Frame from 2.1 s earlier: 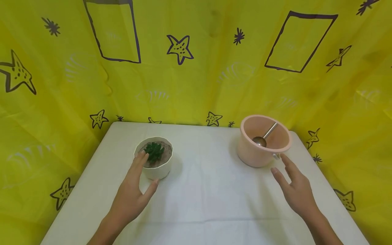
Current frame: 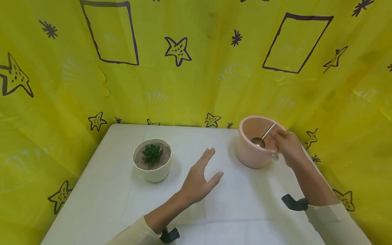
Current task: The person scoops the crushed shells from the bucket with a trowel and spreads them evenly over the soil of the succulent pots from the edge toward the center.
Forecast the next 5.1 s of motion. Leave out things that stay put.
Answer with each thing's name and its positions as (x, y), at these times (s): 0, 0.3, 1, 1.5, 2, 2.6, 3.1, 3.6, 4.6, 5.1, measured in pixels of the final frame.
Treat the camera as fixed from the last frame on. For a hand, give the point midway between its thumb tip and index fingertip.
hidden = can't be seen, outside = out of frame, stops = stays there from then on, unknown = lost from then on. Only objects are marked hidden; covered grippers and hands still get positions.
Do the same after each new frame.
metal scoop trowel: (261, 140) (261, 140) (261, 140) (261, 140) (262, 139) (260, 139) (258, 138) (263, 131) (265, 135) (265, 136)
left hand: (221, 161) (225, 157) (233, 145) (238, 138) (242, 135) (248, 133) stops
right hand: (279, 129) (274, 134) (273, 128) (270, 128) (269, 127) (268, 125) (268, 121) (279, 112) (280, 120) (279, 123)

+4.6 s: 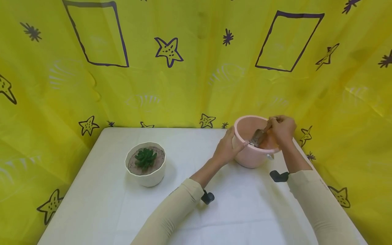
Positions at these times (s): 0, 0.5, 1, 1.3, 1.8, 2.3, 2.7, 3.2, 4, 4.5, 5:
metal scoop trowel: (260, 135) (259, 136) (258, 136) (254, 136) (254, 136) (252, 136) (252, 136) (251, 137) (251, 140) stops
right hand: (274, 119) (273, 122) (273, 123) (271, 124) (270, 123) (267, 124) (267, 124) unknown

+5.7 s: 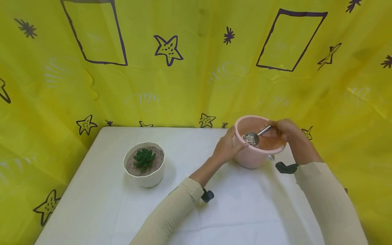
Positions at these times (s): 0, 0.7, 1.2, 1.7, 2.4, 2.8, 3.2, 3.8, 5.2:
metal scoop trowel: (254, 138) (254, 136) (255, 134) (256, 131) (260, 127) (266, 125) (267, 127) (265, 127) (240, 120)
left hand: (245, 134) (244, 134) (244, 134) (244, 134) (244, 134) (244, 134) (244, 134) (244, 134) (228, 134)
right hand: (270, 124) (273, 123) (276, 123) (280, 122) (285, 122) (291, 123) (293, 124) (293, 124) (265, 113)

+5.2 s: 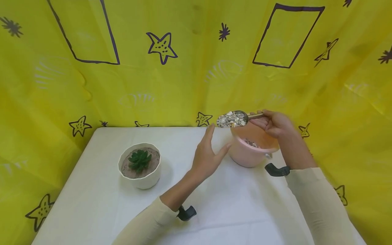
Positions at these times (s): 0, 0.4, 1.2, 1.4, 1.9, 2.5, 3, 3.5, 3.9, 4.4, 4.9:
metal scoop trowel: (236, 119) (218, 122) (191, 132) (187, 133) (182, 137) (176, 141) (172, 144) (171, 144) (170, 145) stops
left hand: (224, 134) (212, 137) (179, 143) (169, 146) (143, 153) (133, 166) stops
right hand: (262, 111) (243, 111) (216, 119) (212, 120) (208, 122) (201, 125) (195, 127) (194, 126) (193, 126) stops

